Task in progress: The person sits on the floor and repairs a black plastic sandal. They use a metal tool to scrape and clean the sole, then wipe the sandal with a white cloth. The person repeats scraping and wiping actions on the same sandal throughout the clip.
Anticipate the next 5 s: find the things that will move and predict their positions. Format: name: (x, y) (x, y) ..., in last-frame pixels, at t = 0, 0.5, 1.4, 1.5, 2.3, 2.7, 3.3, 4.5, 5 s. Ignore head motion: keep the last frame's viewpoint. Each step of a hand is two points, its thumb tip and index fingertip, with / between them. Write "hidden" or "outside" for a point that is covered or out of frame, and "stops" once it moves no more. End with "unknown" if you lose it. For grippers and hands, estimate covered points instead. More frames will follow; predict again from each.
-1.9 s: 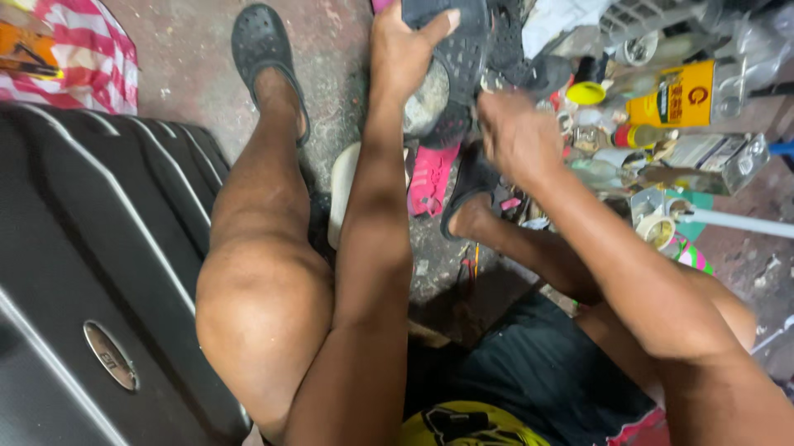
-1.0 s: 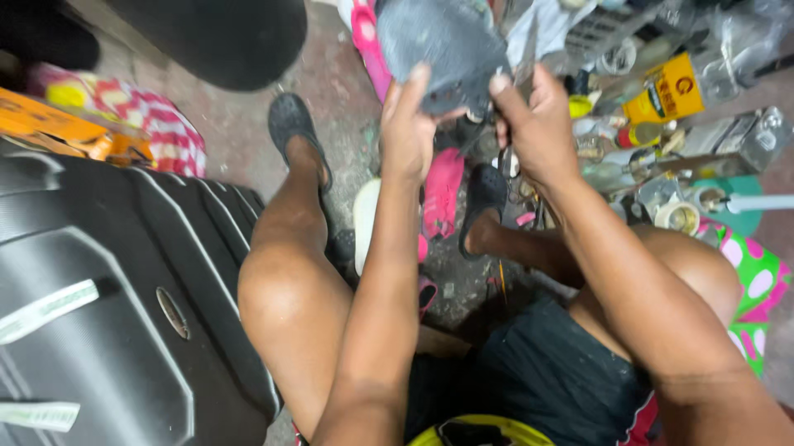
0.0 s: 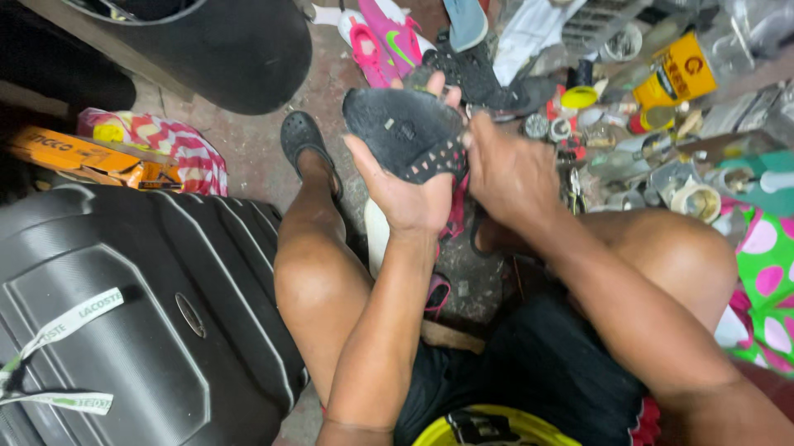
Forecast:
black perforated sandal piece: (404, 131) (394, 127) (400, 122) (403, 121) (413, 126) stops
metal scraping knife: (462, 119) (443, 145) (448, 130) (457, 118) (457, 109) (431, 147) (454, 107) (444, 111) (429, 140)
left hand: (348, 133)/(400, 76) (335, 130)/(385, 67) (359, 115)/(399, 65) (358, 116)/(399, 64) (354, 115)/(402, 69) (343, 121)/(395, 63) (355, 123)/(405, 73) stops
right hand: (465, 145)/(476, 141) (450, 168)/(460, 163) (462, 154)/(465, 144) (465, 146)/(470, 137) (459, 139)/(465, 131) (444, 162)/(445, 154) (463, 130)/(472, 120) (454, 138)/(460, 126) (445, 148)/(449, 139)

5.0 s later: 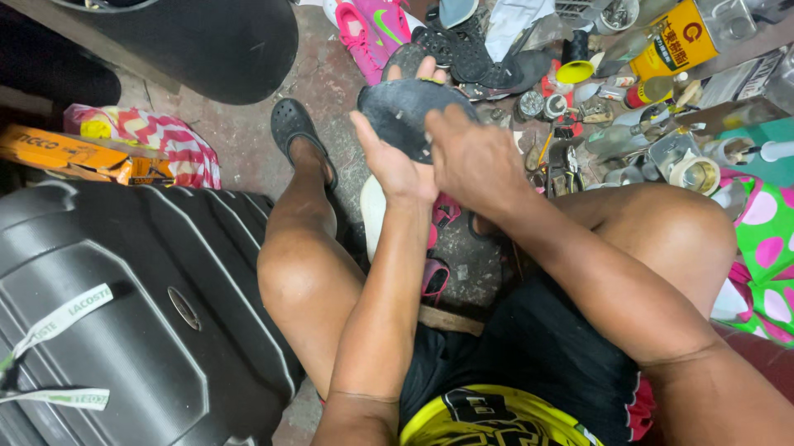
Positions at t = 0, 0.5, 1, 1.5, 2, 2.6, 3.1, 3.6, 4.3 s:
black perforated sandal piece: (407, 115) (392, 120) (424, 115) (424, 124) (435, 92) (397, 73) (352, 112) (373, 126) (367, 125)
metal scraping knife: (422, 128) (420, 128) (485, 88) (477, 97) (503, 91) (472, 113) (451, 108) (421, 150) (432, 117)
left hand: (347, 113)/(392, 65) (323, 116)/(375, 64) (402, 95)/(404, 86) (375, 85)/(392, 85) (432, 104)/(433, 106) (364, 91)/(376, 67) (258, 128)/(309, 34) (278, 127)/(347, 33) (278, 124)/(340, 31)
right hand: (439, 135)/(443, 126) (436, 141)/(437, 133) (454, 123)/(480, 105) (448, 133)/(470, 120) (472, 104)/(492, 93) (451, 140)/(459, 120) (455, 121)/(448, 129) (426, 164)/(435, 156) (447, 134)/(455, 130)

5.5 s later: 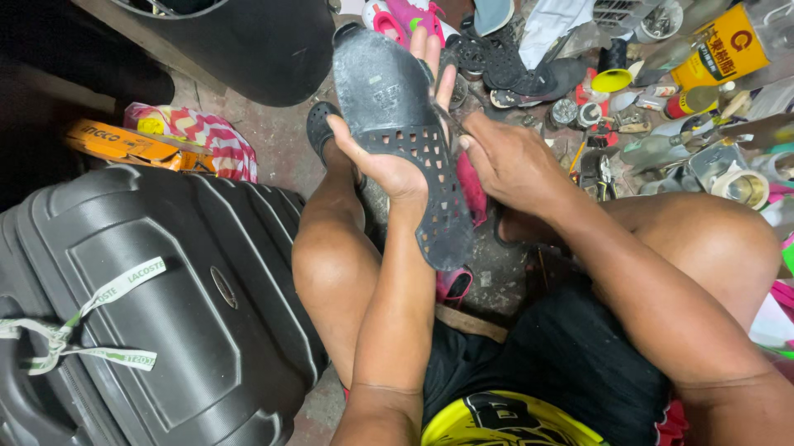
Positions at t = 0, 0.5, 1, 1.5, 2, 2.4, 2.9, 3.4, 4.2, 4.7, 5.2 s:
black perforated sandal piece: (397, 130) (392, 127) (438, 121) (423, 113) (425, 99) (417, 86) (410, 98) stops
metal scraping knife: (450, 121) (463, 134) (502, 86) (578, 57) (652, 69) outside (625, 245) (601, 256) hidden hidden hidden
small white cloth: hidden hidden hidden hidden hidden hidden (611, 219) (611, 219) (609, 216) (545, 180) (546, 181)
left hand: (323, 116)/(386, 36) (307, 116)/(370, 39) (435, 109)/(435, 82) (435, 118)/(422, 127) (429, 108)/(416, 126) (424, 118)/(403, 112) (405, 116)/(384, 114) (520, 156)/(520, 146) (535, 197)/(537, 196) (543, 171)/(544, 176) (546, 173)/(543, 168)
right hand: (468, 142)/(475, 133) (442, 163)/(452, 148) (469, 105)/(484, 93) (548, 67)/(558, 63) (652, 24)/(649, 23) outside (624, 244)/(612, 242) (593, 265)/(613, 258) (609, 212)/(613, 211) (550, 179)/(554, 171) (555, 182)/(553, 179)

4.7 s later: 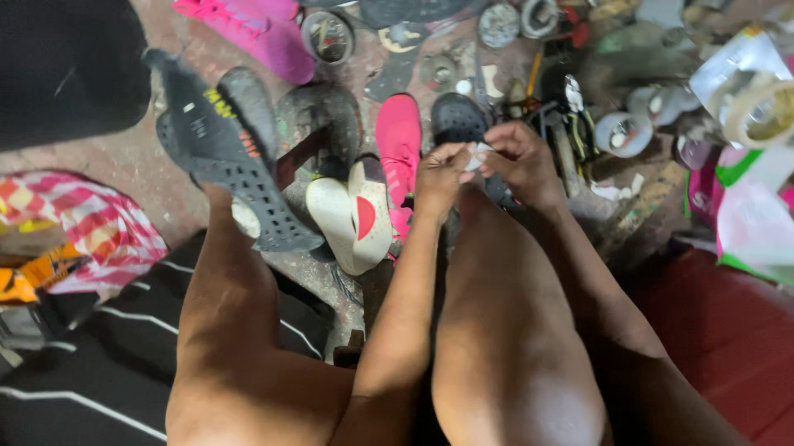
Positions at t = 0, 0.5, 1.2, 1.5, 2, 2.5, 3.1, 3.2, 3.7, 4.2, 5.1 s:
small white cloth: (478, 155) (480, 150) (479, 146) (480, 150) (490, 102) (448, 67) (455, 76) (455, 73) (459, 70) (506, 117) (676, 168)
small clear glass bottle: (437, 71) (437, 71) (437, 71) (437, 71) (437, 71) (438, 93) (445, 112) (446, 110) (444, 80) (441, 70) (441, 70)
left hand: (473, 140)/(477, 141) (477, 143)/(473, 130) (470, 151)/(470, 141) (470, 156)/(462, 143) (456, 99)/(424, 48) (456, 113)/(431, 71) (456, 142)/(430, 109) (455, 142)/(429, 104) (455, 100)/(431, 57) (456, 94)/(423, 42) (177, 85)/(171, 87)
right hand: (483, 154)/(486, 141) (494, 144)/(490, 140) (483, 142)/(477, 136) (482, 150)/(479, 144) (495, 111)/(497, 100) (455, 71)/(452, 62) (460, 71)/(460, 73) (459, 68)/(459, 69) (463, 68)/(466, 64) (508, 115)/(506, 115) (687, 168)/(677, 161)

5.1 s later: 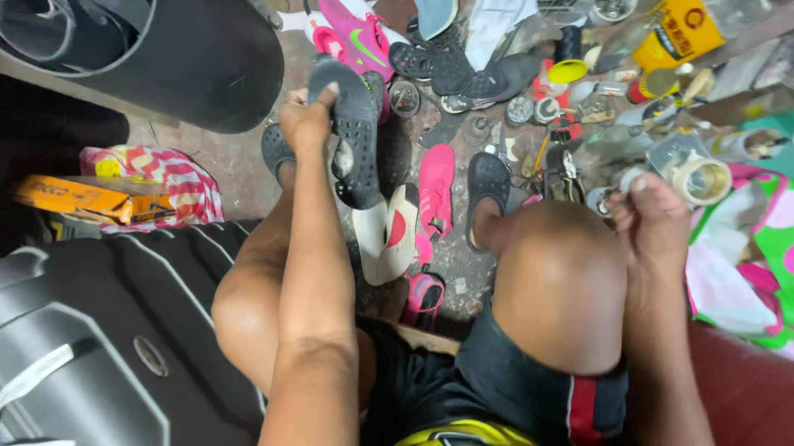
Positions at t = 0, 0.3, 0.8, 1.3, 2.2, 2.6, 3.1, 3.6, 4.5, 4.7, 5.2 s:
black perforated sandal piece: (347, 124) (352, 98) (383, 200) (389, 191) (377, 204) (384, 210) (386, 211) (362, 192) (390, 194) (389, 193) (399, 192)
small white cloth: (633, 181) (666, 130) (373, 180) (359, 183) (365, 156) (511, 164) (631, 171) (561, 282) (561, 277) (578, 258) hidden
left hand: (333, 79)/(325, 83) (325, 79)/(317, 56) (350, 182)/(350, 108) (343, 161)/(366, 110) (316, 164)/(354, 111) (339, 163)/(379, 119) (314, 165)/(355, 119) (301, 159)/(335, 134) (336, 147)/(376, 133) (337, 151)/(375, 133) (345, 145)/(387, 133)
right hand: (640, 181)/(633, 178) (690, 130)/(672, 128) (378, 183)/(377, 172) (372, 181)/(366, 171) (373, 170)/(379, 162) (356, 185)/(353, 175) (640, 179)/(643, 168) (555, 270)/(553, 271) (556, 265)/(553, 264) (577, 249)/(577, 244) (680, 171)/(685, 170)

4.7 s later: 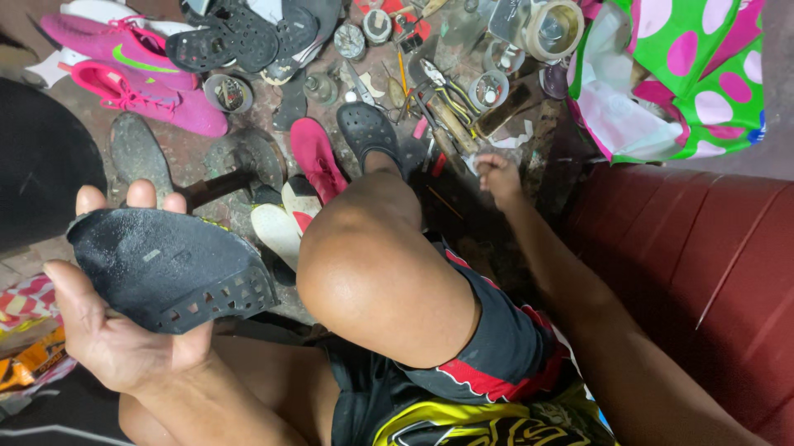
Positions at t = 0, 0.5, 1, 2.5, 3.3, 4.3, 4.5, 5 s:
black perforated sandal piece: (171, 269) (176, 266) (166, 278) (354, 445) (360, 370) (366, 380) (368, 378) (365, 395)
metal scraping knife: (466, 161) (466, 161) (466, 161) (494, 136) (343, 320) (368, 353) (339, 336) (348, 349)
left hand: (51, 278)/(99, 219) (48, 271)/(107, 215) (43, 286)/(98, 230) (300, 391)/(314, 360) (315, 287)/(307, 283) (320, 296)/(312, 296) (319, 293)/(312, 292) (318, 303)/(307, 308)
right hand: (471, 156)/(469, 151) (516, 29)/(521, 25) (502, 102)/(503, 99) (492, 132)/(486, 139) (371, 295)/(388, 286) (391, 322)/(408, 314) (376, 308)/(390, 302) (387, 314)/(401, 313)

